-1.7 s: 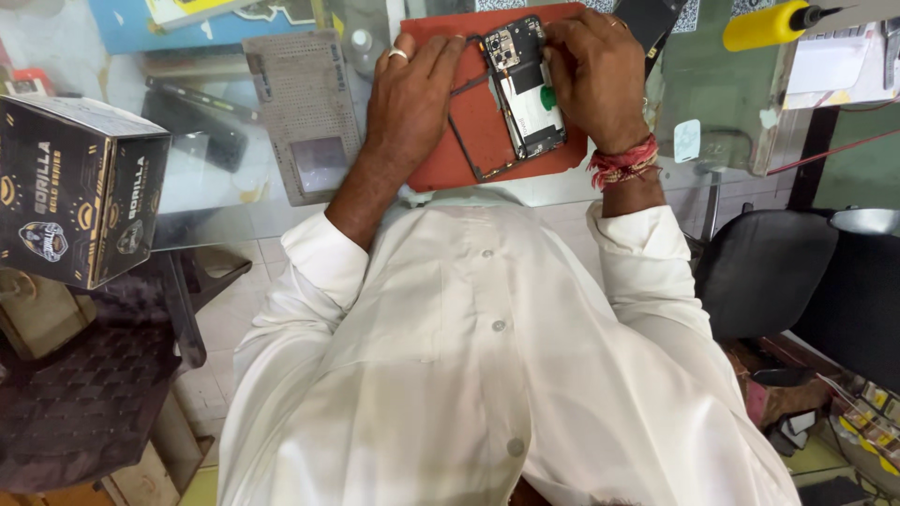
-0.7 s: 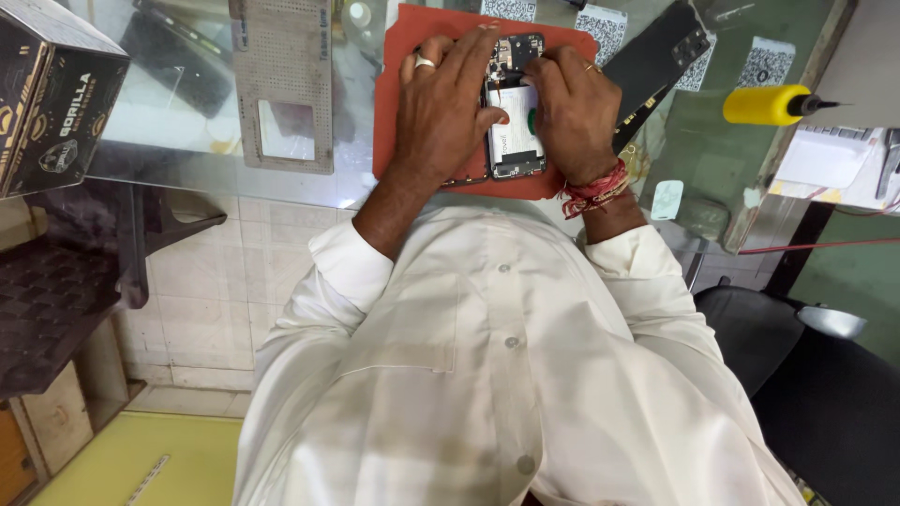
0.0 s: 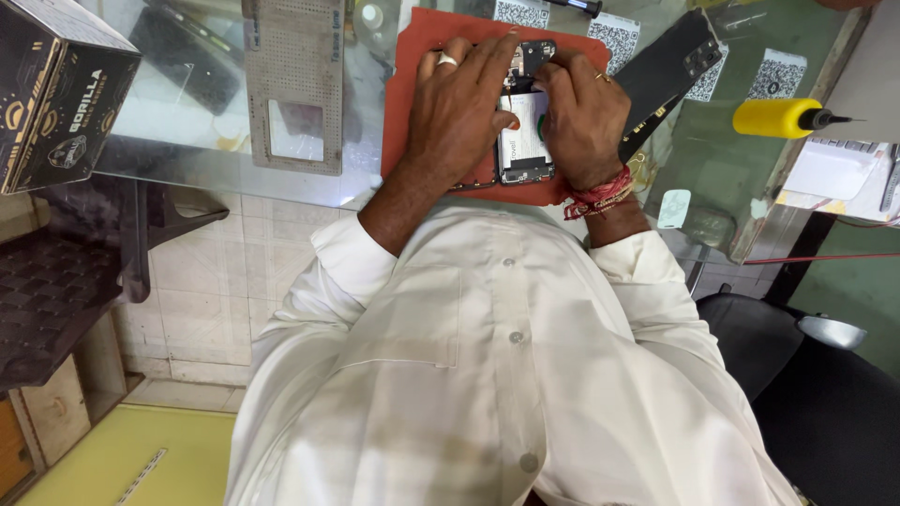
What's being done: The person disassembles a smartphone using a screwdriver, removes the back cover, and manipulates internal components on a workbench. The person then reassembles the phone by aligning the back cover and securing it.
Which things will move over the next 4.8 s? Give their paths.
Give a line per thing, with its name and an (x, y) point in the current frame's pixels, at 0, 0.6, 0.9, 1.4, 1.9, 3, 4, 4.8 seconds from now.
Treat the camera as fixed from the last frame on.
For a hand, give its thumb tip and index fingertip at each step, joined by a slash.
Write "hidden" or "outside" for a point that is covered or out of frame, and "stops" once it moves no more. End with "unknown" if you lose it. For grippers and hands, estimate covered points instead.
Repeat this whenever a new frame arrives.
opened smartphone body with white battery: (526, 112) (523, 116) (520, 122) (524, 134) stops
blue and black precision screwdriver: (574, 4) (574, 4) (596, 1) (603, 81) (567, 72) (538, 79) (533, 67) (535, 69)
left hand: (513, 122)/(512, 32) (512, 126)/(510, 35) (511, 130)/(508, 40) (452, 115)/(426, 72) (434, 129)/(408, 102) (436, 126)/(412, 98) (434, 128)/(410, 100) (438, 131)/(416, 106)
right hand: (547, 78)/(546, 71) (584, 40)/(599, 0) (602, 4)/outside (618, 71)/(623, 48) (551, 76)/(595, 36) (529, 74)/(527, 58) (536, 61)/(523, 32) (539, 75)/(534, 31)

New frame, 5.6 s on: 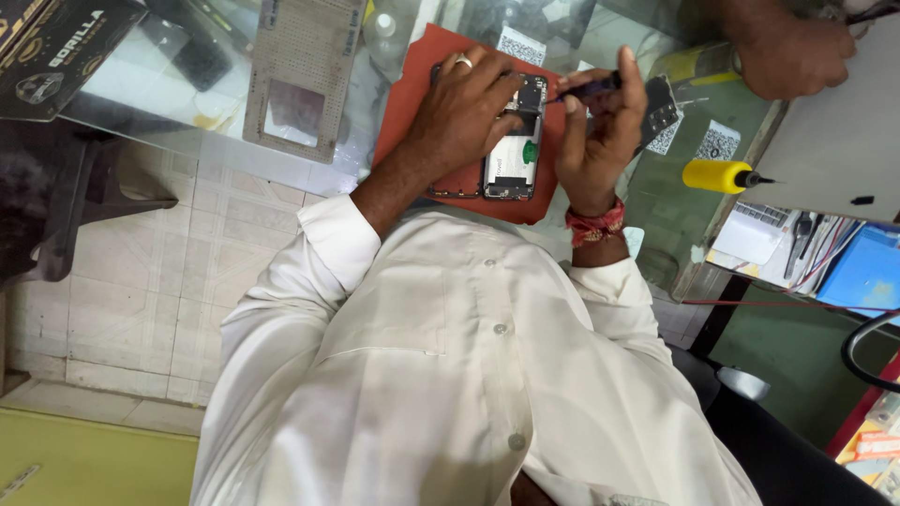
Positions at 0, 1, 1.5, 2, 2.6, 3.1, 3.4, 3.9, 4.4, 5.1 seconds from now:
blue and black precision screwdriver: (585, 89) (572, 114) (564, 83) (564, 71) (567, 61) (568, 62) (568, 62) (571, 61) (575, 56) (574, 53)
left hand: (516, 126)/(517, 86) (516, 124)/(524, 91) (513, 103)/(514, 97) (513, 100)/(510, 95) (510, 130)/(501, 49) (512, 130)/(504, 50) (511, 131)/(511, 64) (516, 126)/(500, 34) stops
right hand: (573, 95)/(627, 50) (548, 115)/(555, 103) (537, 82)/(549, 88) (539, 75)/(550, 77) (539, 69)/(550, 83) (540, 68)/(551, 80) (540, 70)/(551, 80) (543, 68)/(554, 78) (539, 69)/(555, 78) (541, 67)/(551, 68)

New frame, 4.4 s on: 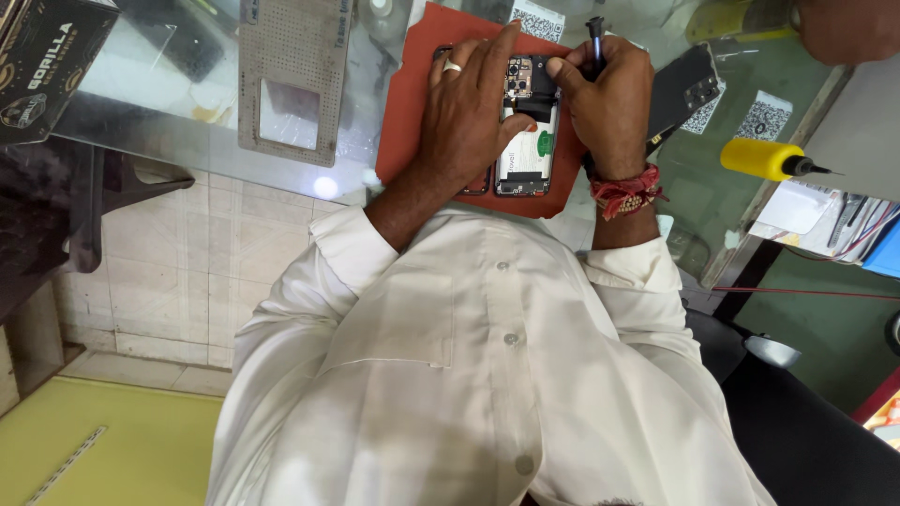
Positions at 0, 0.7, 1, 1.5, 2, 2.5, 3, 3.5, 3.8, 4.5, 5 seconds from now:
opened smartphone body with white battery: (527, 126) (528, 125) (528, 125) (530, 124) (530, 127) (523, 135) (518, 145) (503, 154) (503, 154) (504, 149) (510, 150)
blue and black precision screwdriver: (596, 45) (595, 42) (596, 30) (599, 37) (604, 46) (563, 56) (577, 60) (517, 122) (504, 102) (559, 113) (528, 115)
black motherboard cover plate with graphite flap: (530, 83) (531, 83) (533, 82) (534, 79) (535, 79) (492, 69) (448, 101) (449, 108) (450, 106) (436, 109) (436, 109)
black hollow phone midframe: (475, 184) (475, 184) (475, 184) (475, 184) (475, 184) (475, 184) (475, 184) (475, 184) (475, 184) (440, 144) (441, 126)
left hand: (533, 127)/(510, 23) (534, 128)/(514, 25) (533, 127)/(514, 25) (533, 124)/(518, 27) (532, 129)/(514, 23) (462, 107)/(437, 52) (428, 162)/(412, 128) (428, 161)/(413, 126) (425, 159)/(411, 122) (429, 223)/(419, 206) (431, 214)/(416, 198)
right hand: (556, 61)/(573, 70) (558, 59)/(569, 60) (561, 43)/(569, 51) (560, 50)/(563, 59) (564, 54)/(566, 61) (522, 64)/(528, 69) (544, 72)/(546, 72) (511, 118)/(516, 111) (512, 105)/(506, 102) (549, 114)/(552, 104) (541, 126)/(537, 112)

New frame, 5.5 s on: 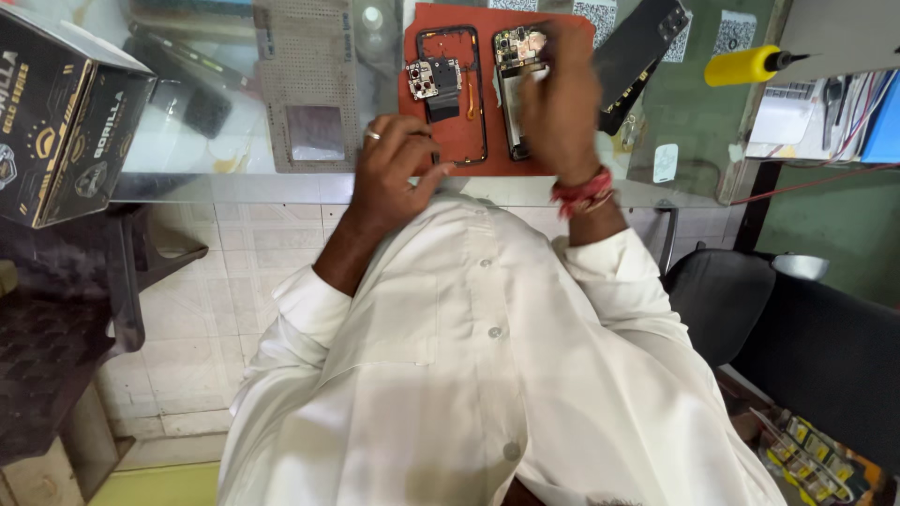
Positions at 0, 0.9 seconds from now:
opened smartphone body with white battery: (525, 91) (554, 95)
blue and black precision screwdriver: (540, 67) (421, 75)
left hand: (451, 168)/(432, 153) (474, 160)/(478, 138)
right hand: (533, 71)/(541, 32) (548, 165)/(569, 132)

